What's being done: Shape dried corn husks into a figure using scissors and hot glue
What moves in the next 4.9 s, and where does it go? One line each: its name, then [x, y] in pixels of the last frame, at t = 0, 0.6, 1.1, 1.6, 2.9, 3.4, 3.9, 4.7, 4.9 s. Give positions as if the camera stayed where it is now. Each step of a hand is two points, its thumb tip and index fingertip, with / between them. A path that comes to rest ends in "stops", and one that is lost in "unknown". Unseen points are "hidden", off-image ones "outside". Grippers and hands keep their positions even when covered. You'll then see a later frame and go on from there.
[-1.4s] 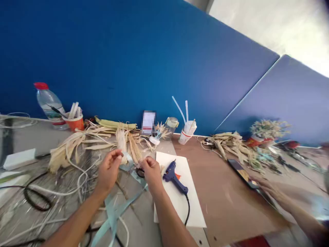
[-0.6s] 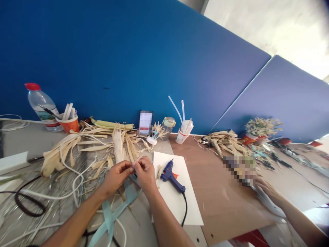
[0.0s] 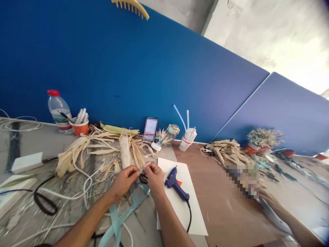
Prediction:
thin dried husk strip: [141, 169] [141, 169] [132, 164] [139, 174] [144, 181] [135, 170] [133, 168] hidden hidden
pale green corn husk: [126, 131] [126, 131] [126, 131] [126, 131] [123, 128] [136, 96] [135, 91] [137, 161] [134, 165]
broad dried beige corn husk: [125, 151] [125, 151] [125, 151] [125, 151] [125, 151] [133, 134] [124, 134] [121, 138] [121, 138]
left hand: [141, 172]/[139, 177] [137, 168]/[136, 173] [132, 164]/[130, 171] [138, 174]/[138, 179] [137, 183]/[141, 180] [136, 169]/[138, 170] [132, 167]/[135, 166] [137, 167]/[137, 166] [136, 167]/[137, 165]
right hand: [145, 165]/[145, 171] [155, 160]/[153, 166] [149, 147]/[148, 156] [144, 134]/[143, 139] [121, 127]/[120, 127] [136, 101]/[136, 101] [133, 93]/[133, 94] [136, 171]/[135, 164] [132, 175]/[132, 167]

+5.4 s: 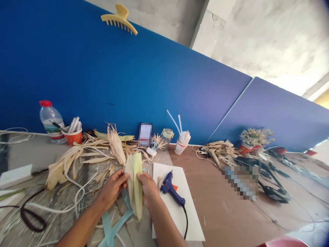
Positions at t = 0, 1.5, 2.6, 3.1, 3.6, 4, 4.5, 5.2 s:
thin dried husk strip: hidden hidden [125, 173] [120, 183] [120, 186] [126, 179] [133, 179] [133, 176]
pale green corn husk: [135, 183] [139, 187] [158, 176] [153, 177] [132, 164] stops
left hand: [131, 174]/[129, 177] [135, 180]/[134, 182] [116, 169]/[113, 171] [123, 173]/[125, 168] [127, 177]/[124, 180] [134, 181]/[131, 183] [134, 180]/[131, 185] [133, 178]/[134, 178]
right hand: [137, 174]/[136, 174] [134, 178]/[135, 176] [160, 163]/[162, 167] [154, 163]/[156, 166] unknown

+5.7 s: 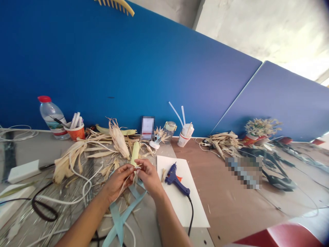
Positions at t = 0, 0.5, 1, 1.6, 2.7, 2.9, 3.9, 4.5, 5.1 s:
right hand: [138, 170]/[135, 163] [141, 163]/[143, 175] [141, 166]/[140, 170] [140, 168]/[135, 168] [142, 162]/[142, 173] [141, 165]/[140, 172] [140, 167]/[135, 168] [139, 168]/[134, 167] [144, 164]/[141, 165]

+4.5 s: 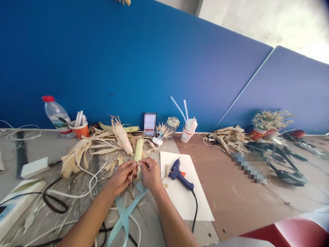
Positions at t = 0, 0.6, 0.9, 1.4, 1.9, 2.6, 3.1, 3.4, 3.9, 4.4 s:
thin dried husk strip: [138, 165] [143, 166] [142, 163] [141, 162] [141, 163] [139, 165] [140, 165] [140, 164] [143, 166] [147, 168]
right hand: [142, 163]/[138, 163] [147, 160]/[144, 160] [145, 160]/[144, 162] [147, 161]/[143, 162] [146, 162]/[141, 163] [144, 163]/[140, 165] [143, 164]/[140, 166] [143, 163]/[140, 166] [147, 161]/[144, 163] [153, 158]/[149, 159]

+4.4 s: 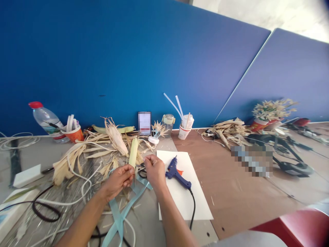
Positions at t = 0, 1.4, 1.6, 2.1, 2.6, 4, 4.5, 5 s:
right hand: [146, 159]/[142, 160] [139, 161]/[138, 171] [138, 163]/[137, 169] [137, 165]/[135, 168] [139, 166]/[135, 167] [136, 165]/[135, 167] [136, 166]/[135, 169] [135, 169]/[135, 171]

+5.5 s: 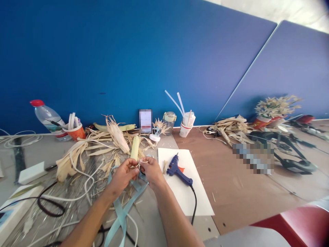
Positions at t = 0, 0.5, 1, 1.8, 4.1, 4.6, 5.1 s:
thin dried husk strip: [141, 163] [140, 163] [141, 163] [139, 164] [129, 160] stops
black-handled scissors: hidden hidden hidden hidden [154, 162] [137, 169] hidden
left hand: [139, 167]/[137, 164] [136, 162]/[135, 170] [132, 161]/[137, 165] [138, 165]/[135, 167] [131, 162]/[127, 162] [131, 162]/[129, 162] [128, 160]/[124, 162]
right hand: [140, 160]/[140, 164] [140, 160]/[139, 165] [140, 159]/[140, 163] [138, 162]/[137, 166] [160, 161]/[157, 159] [137, 172]/[141, 166] unknown

